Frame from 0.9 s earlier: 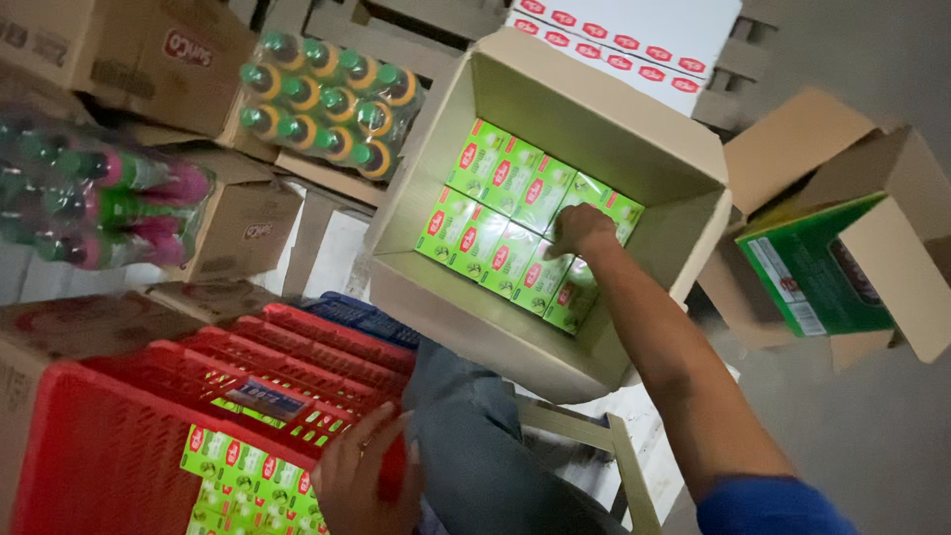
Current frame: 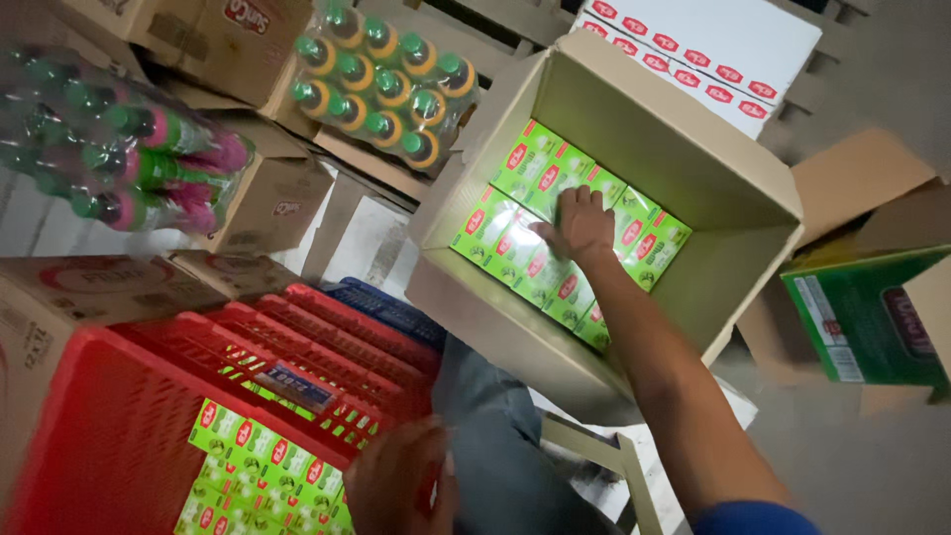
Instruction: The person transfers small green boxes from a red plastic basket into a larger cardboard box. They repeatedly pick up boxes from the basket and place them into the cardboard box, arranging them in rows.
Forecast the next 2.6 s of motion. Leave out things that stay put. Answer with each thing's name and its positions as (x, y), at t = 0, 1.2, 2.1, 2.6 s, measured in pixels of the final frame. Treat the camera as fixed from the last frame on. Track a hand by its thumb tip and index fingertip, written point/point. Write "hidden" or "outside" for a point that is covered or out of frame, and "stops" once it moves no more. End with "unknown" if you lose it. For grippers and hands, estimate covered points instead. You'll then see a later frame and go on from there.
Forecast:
left hand: (450, 476)/(448, 438) (454, 472)/(451, 442) (437, 533)/(413, 502) outside
right hand: (530, 234)/(569, 212) (497, 250)/(492, 204) (554, 310)/(548, 302) (440, 493)/(453, 495)

